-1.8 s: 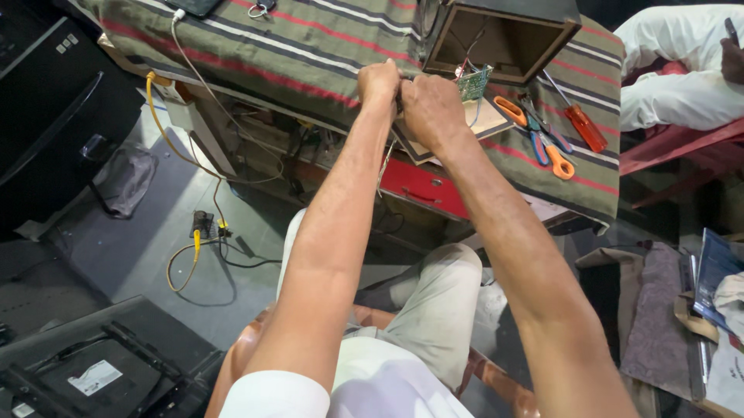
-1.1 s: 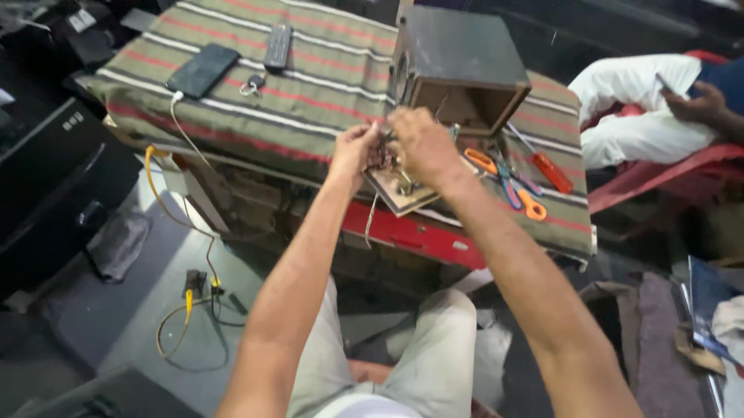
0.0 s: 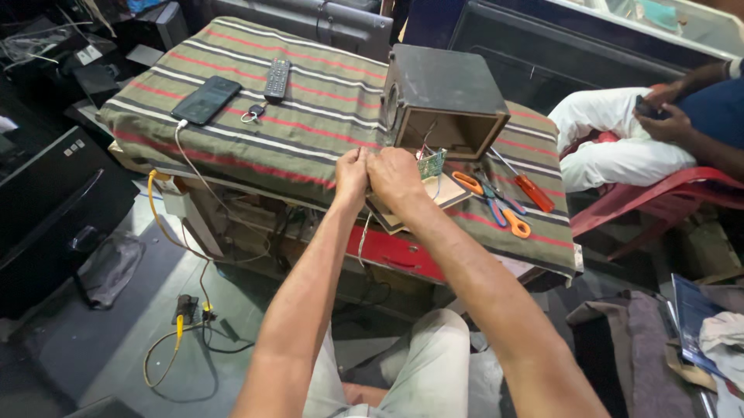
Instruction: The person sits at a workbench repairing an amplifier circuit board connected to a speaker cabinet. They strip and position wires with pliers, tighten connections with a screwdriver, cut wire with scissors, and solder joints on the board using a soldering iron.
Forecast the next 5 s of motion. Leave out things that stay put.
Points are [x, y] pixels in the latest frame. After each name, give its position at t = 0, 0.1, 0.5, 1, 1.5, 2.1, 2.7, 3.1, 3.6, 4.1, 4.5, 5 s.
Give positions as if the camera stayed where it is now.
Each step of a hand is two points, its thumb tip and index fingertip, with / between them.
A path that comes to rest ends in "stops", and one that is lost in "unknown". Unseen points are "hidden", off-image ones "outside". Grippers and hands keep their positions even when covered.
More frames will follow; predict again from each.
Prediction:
orange-handled scissors: [493, 203] [493, 203] [493, 203] [493, 203] [493, 203] [493, 203] [493, 203] [495, 204] [536, 202] [494, 202] [424, 213] [379, 239]
blue and pink pliers: [495, 199] [495, 199] [495, 199] [495, 199] [495, 199] [493, 202] [516, 192] [507, 197] stops
short black wire sleeve: hidden hidden hidden hidden hidden [376, 160] [365, 173] hidden hidden hidden hidden hidden
left hand: [367, 134]/[378, 148] [366, 132]/[378, 145] [368, 130]/[376, 143] [370, 134]/[380, 146] [363, 152]/[355, 144] [370, 172]/[368, 163] [366, 183]/[363, 174] [398, 189]/[397, 172] [491, 238]/[487, 208] [481, 231]/[485, 236] [412, 229]/[421, 231] [369, 251]/[382, 251]
right hand: [373, 166]/[376, 166] [373, 165]/[375, 163] [372, 161]/[371, 159] [376, 176]/[376, 170] [423, 171]/[427, 152] [489, 222]/[504, 200] [513, 201]/[522, 197] [509, 240]/[519, 227] [573, 219]/[577, 199] [535, 235]/[542, 212] [455, 250]/[442, 246] [387, 291]/[385, 267]

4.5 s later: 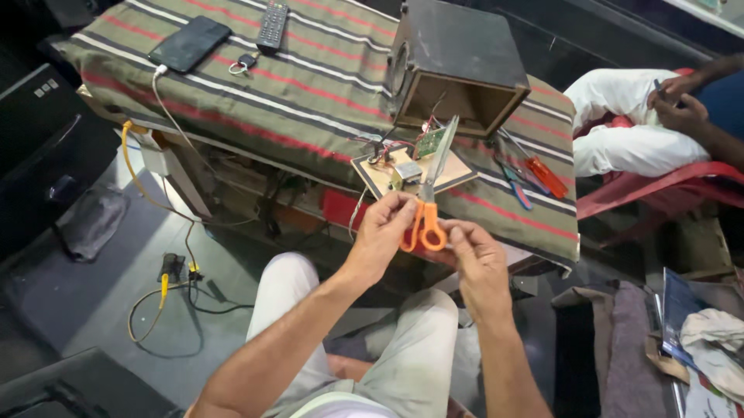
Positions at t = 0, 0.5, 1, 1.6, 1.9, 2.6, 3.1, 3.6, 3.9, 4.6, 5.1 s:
orange-handled scissors: [429, 195] [376, 219] [414, 223] [445, 232] [466, 233] [354, 219] [350, 195] [347, 183] stops
short black wire sleeve: hidden hidden hidden [387, 129] [375, 127] [335, 150] [333, 152] [332, 157] [329, 157] [330, 160] [313, 155]
left hand: [412, 207]/[421, 209] [364, 226]/[378, 227] [368, 177]/[367, 173] [386, 133]/[388, 125] [377, 134]/[374, 126] [335, 146]/[333, 148] [334, 152]/[332, 154] [341, 158]/[338, 161] [338, 159]/[334, 163] [339, 163]/[338, 164] [327, 155]/[327, 159]
right hand: [456, 233]/[442, 228] [380, 270]/[379, 245] [394, 268]/[409, 239] [416, 262]/[427, 234] [427, 260]/[437, 230] [362, 241]/[331, 240] [355, 214]/[330, 218] [347, 202]/[330, 206] [337, 207]/[327, 213] [340, 204]/[331, 205] [334, 209]/[328, 216]

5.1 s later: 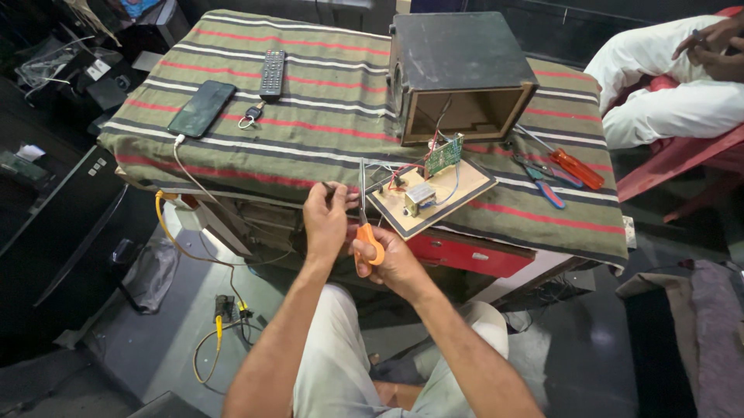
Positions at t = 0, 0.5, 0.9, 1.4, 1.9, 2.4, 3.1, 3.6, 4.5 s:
orange-handled scissors: [364, 218] [519, 220] [588, 166] [570, 170] [565, 176] stops
metal soldering iron stand: [223, 307] [223, 307] [223, 307] [223, 307] [223, 307] [223, 307] [223, 307] [223, 307] [203, 301]
short black wire sleeve: [329, 189] [306, 131] [324, 142] stops
thin red amplifier wires: [406, 170] [406, 170] [406, 170] [391, 176] [396, 174] hidden hidden hidden hidden
left hand: [343, 186]/[344, 189] [322, 135]/[306, 141] [323, 149]/[327, 153] [364, 198]/[368, 191] [376, 212]/[376, 215] [335, 193]/[337, 201] [163, 295]/[173, 302] [234, 335]/[220, 343] [225, 335]/[227, 329]
right hand: [357, 240]/[353, 247] [507, 241]/[517, 216] [575, 188]/[589, 193] [563, 188]/[576, 193] [444, 149]/[455, 105] [389, 157]/[388, 141] [361, 222]/[360, 218] [339, 346]/[338, 345] [380, 353]/[379, 353]

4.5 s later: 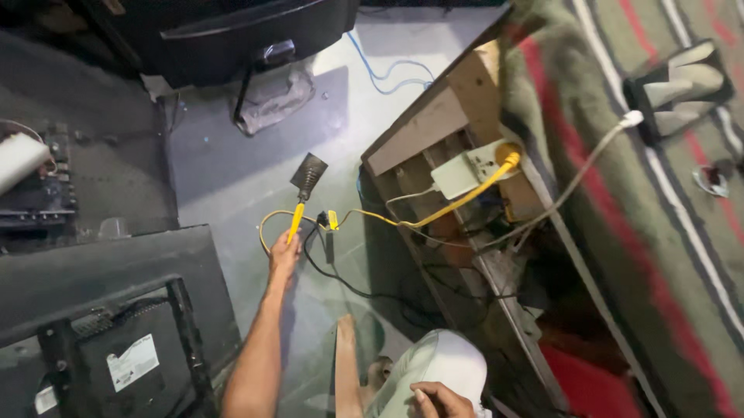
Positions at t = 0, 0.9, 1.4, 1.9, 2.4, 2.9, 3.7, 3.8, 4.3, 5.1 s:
yellow soldering iron: [296, 219] [481, 248] [664, 195] [652, 271] outside outside outside outside outside outside
metal soldering iron stand: [308, 175] [654, 225] outside outside stops
left hand: [299, 226]/[302, 219] [459, 307]/[473, 294] [665, 228]/[652, 240] [648, 305]/[650, 319] outside [691, 411]/[713, 380] outside outside outside outside/[743, 403]
right hand: [420, 392]/[416, 388] [417, 377]/[410, 375] outside unknown

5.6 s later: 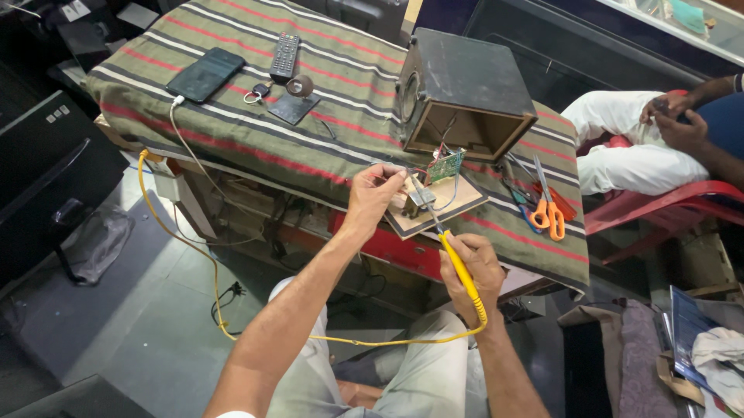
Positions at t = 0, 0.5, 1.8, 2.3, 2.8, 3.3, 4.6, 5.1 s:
yellow soldering iron: [453, 253] [453, 255] [466, 256] [464, 248] [465, 247] [465, 248] [465, 246] [445, 170]
right hand: [444, 254]/[450, 236] [444, 257]/[450, 238] [457, 255]/[464, 240] [456, 244]/[462, 230] [456, 243]/[461, 228] [456, 246]/[460, 229] [459, 244]/[463, 228] [431, 189]/[426, 165]

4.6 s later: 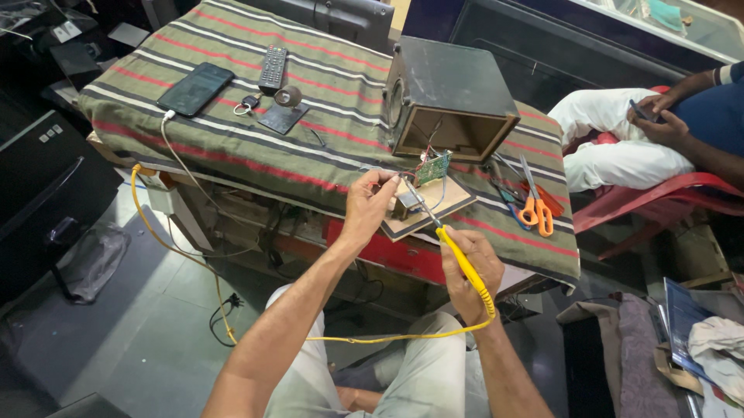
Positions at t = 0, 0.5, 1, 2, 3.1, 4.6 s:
yellow soldering iron: [453, 247] [431, 174] [415, 181] [474, 225] [471, 229] [457, 236]
right hand: [447, 246]/[450, 230] [418, 193]/[412, 171] [408, 207]/[411, 198] [467, 230]/[471, 206] [461, 228]/[459, 213] [450, 237]/[451, 217]

